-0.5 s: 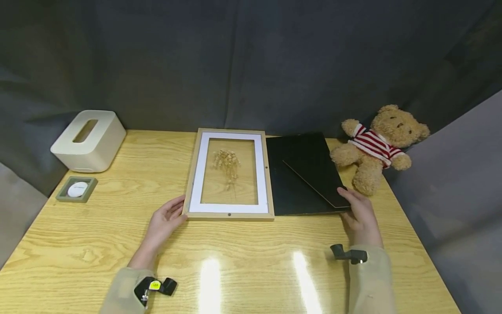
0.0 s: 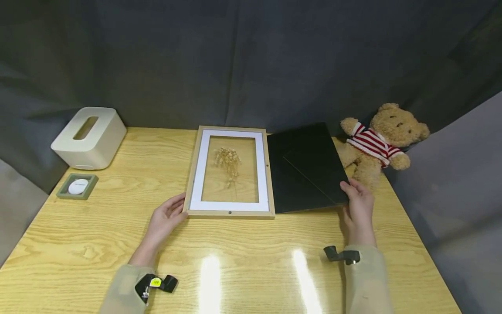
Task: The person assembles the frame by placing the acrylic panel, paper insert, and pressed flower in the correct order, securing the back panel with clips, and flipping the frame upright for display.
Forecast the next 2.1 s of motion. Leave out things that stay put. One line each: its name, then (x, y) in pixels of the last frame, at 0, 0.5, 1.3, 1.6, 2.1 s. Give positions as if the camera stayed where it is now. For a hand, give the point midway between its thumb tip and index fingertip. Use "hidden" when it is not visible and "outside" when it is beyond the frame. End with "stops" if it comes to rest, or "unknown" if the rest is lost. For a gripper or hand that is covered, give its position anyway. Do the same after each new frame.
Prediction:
black back panel with stand: (304, 168) (312, 159) (266, 159) (244, 162) (238, 166)
right hand: (347, 178) (359, 172) (312, 178) (288, 177) (281, 177)

